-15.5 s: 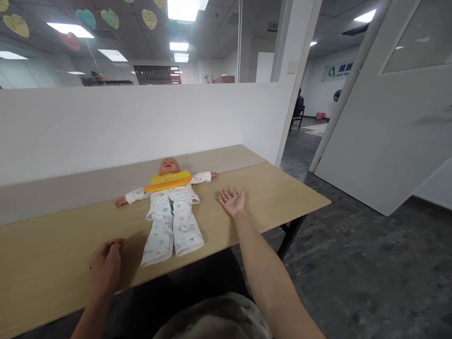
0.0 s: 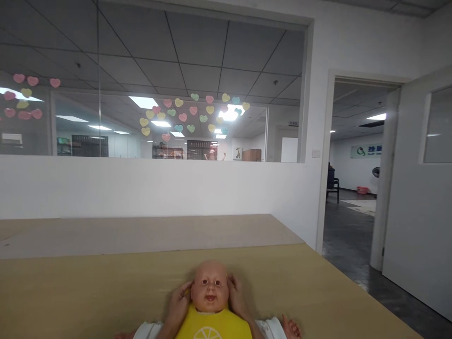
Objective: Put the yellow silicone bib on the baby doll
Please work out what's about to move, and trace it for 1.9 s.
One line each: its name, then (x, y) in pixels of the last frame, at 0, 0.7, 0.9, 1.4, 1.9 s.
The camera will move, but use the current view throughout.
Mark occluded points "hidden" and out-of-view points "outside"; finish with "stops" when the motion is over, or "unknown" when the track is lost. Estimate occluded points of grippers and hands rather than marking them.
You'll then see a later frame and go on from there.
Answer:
yellow and orange silicone bib: (210, 331) (210, 335) (210, 335) outside outside
baby doll in white pajamas: (210, 309) (209, 308) (209, 309) (209, 327) outside

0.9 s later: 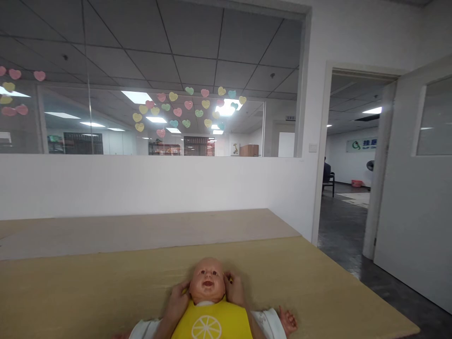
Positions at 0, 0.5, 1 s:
yellow and orange silicone bib: (209, 328) (209, 334) outside
baby doll in white pajamas: (208, 303) (207, 321) outside

